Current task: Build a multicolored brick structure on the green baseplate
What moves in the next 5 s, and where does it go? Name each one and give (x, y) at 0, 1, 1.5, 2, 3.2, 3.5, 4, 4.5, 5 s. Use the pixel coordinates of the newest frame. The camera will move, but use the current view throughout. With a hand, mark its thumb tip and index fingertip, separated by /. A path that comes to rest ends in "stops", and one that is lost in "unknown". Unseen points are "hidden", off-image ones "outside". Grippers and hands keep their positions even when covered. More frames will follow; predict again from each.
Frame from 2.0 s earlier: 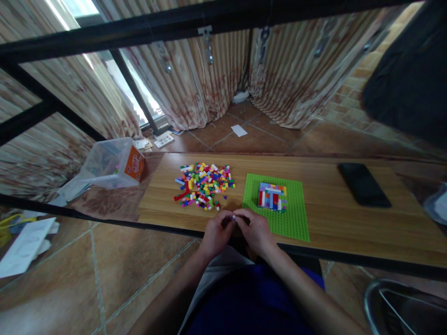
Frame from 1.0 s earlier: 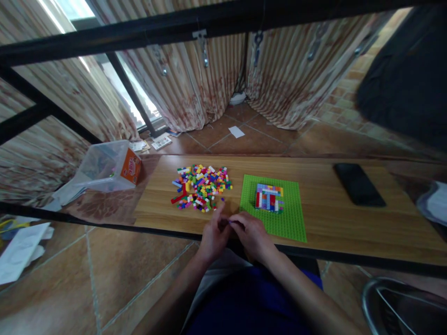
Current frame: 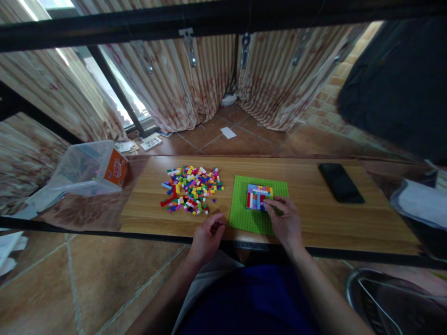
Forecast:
left hand: (223, 227)/(226, 217) (224, 227)/(226, 219) (223, 227)/(227, 218) (223, 227)/(226, 218) (222, 228)/(226, 219) (209, 222)/(211, 214) (192, 199)/(195, 190) (195, 194)/(200, 189) (215, 202)/(212, 200)
right hand: (266, 204)/(264, 203) (266, 203)/(264, 203) (267, 202)/(262, 204) (267, 202)/(264, 203) (278, 200)/(276, 202) (272, 212)/(275, 207) (275, 213)/(276, 209) (275, 213)/(275, 211) (267, 217)/(265, 212)

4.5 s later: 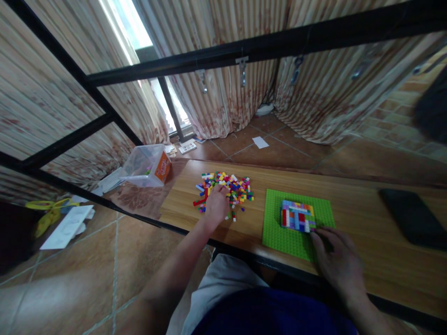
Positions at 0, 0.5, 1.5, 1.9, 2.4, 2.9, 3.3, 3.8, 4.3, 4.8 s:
small yellow brick: hidden (241, 208) (274, 243) (264, 237) (264, 238) (263, 238) (264, 239) (261, 234) (261, 234) (304, 222)
small green brick: hidden hidden (291, 244) (301, 213) (291, 208) (292, 209) (292, 208) hidden hidden hidden
left hand: (226, 198)/(230, 195) (246, 209)/(243, 207) (279, 246)/(275, 245) (265, 240)/(263, 242) (264, 242)/(263, 243) (264, 243)/(263, 243) (263, 243)/(263, 243) (263, 237)/(261, 239) (264, 239)/(262, 237) (262, 241)/(263, 240)
right hand: (312, 235)/(312, 233) (304, 238)/(301, 232) (294, 245)/(289, 243) (307, 219)/(299, 217) (296, 211)/(288, 209) (297, 212)/(290, 208) (296, 212)/(290, 208) (287, 223)/(282, 220) (264, 236)/(259, 234) (308, 226)/(300, 222)

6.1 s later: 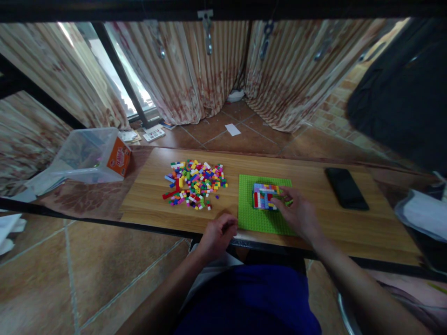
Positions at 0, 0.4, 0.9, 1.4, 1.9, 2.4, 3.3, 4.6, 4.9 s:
small white brick: (209, 207) (209, 207) (209, 207) (209, 207) (211, 210) (218, 223) (268, 193) (263, 193) (263, 193)
left hand: (237, 227)/(238, 226) (237, 228)/(238, 226) (227, 228)/(229, 226) (202, 218)/(203, 216) (202, 214)/(204, 212) (220, 221)/(217, 230) (220, 216)/(218, 222) stops
right hand: (274, 197)/(278, 190) (271, 198)/(277, 192) (278, 198)/(284, 191) (215, 213)/(216, 208) (212, 210)/(212, 214) (219, 225)/(217, 232) (268, 196)/(265, 195) (265, 192)/(264, 188) (265, 192)/(263, 188)

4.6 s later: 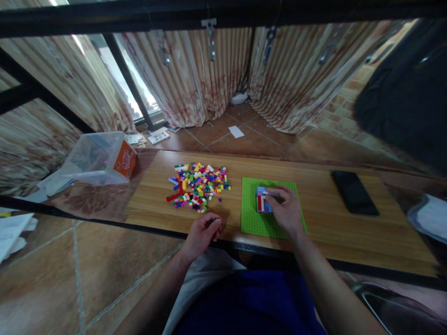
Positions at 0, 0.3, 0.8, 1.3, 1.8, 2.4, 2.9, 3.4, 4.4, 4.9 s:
small red brick: hidden hidden hidden hidden (230, 231) (230, 234) (266, 215) (271, 199) (266, 199) (272, 198)
left hand: (223, 221)/(221, 225) (223, 221)/(222, 224) (223, 220)/(222, 225) (229, 225)/(229, 231) (232, 231)/(227, 237) (232, 235)/(227, 240) (229, 229)/(226, 230) stops
right hand: (268, 195)/(268, 192) (268, 195)/(267, 191) (268, 195)/(266, 191) (240, 230)/(236, 222) (230, 234)/(225, 234) (235, 238)/(231, 236) (270, 217)/(268, 213) (274, 202)/(272, 201) (269, 199)/(267, 199) (275, 200)/(270, 200)

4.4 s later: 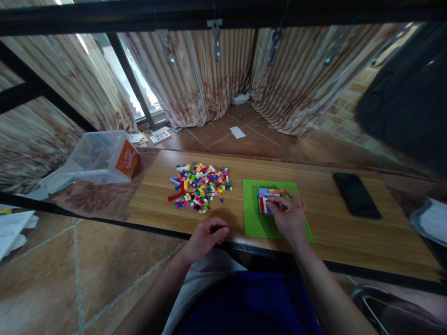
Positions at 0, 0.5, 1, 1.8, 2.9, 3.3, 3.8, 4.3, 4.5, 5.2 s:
small dark brick: hidden hidden hidden hidden hidden hidden (229, 231) (234, 235) (237, 235) (273, 199)
left hand: (230, 230)/(228, 232) (231, 230)/(228, 232) (231, 231)/(228, 232) (231, 231)/(229, 232) (231, 231)/(229, 232) (231, 230)/(228, 230) (232, 238)/(231, 221) (237, 239)/(235, 220) (239, 234)/(238, 220) (235, 229)/(235, 223)
right hand: (270, 201)/(269, 201) (277, 202)/(272, 202) (276, 201)/(273, 202) (274, 199)/(272, 200) (275, 198)/(274, 199) (277, 199)/(276, 199) (234, 235)/(225, 232) (237, 236)/(231, 236) (241, 235)/(235, 235) (276, 200)/(272, 201)

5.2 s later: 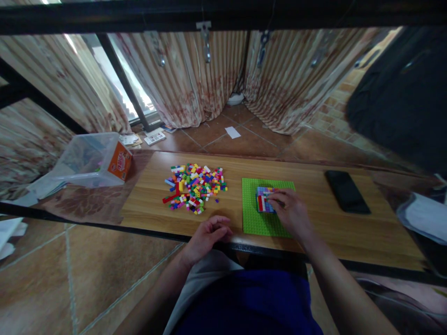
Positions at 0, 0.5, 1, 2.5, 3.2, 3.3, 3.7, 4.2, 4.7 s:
left hand: (230, 229)/(230, 223) (230, 230)/(229, 223) (230, 230)/(229, 224) (229, 230)/(229, 224) (231, 231)/(230, 225) (231, 231)/(230, 225) (231, 230)/(231, 224) (213, 212)/(215, 207) (217, 202)/(219, 202)
right hand: (270, 199)/(266, 200) (269, 200)/(265, 202) (274, 197)/(271, 200) (270, 196)/(268, 201) (278, 194)/(276, 197) (288, 195)/(284, 197) (276, 205)/(276, 199) (272, 204)/(271, 199) (273, 202)/(271, 198)

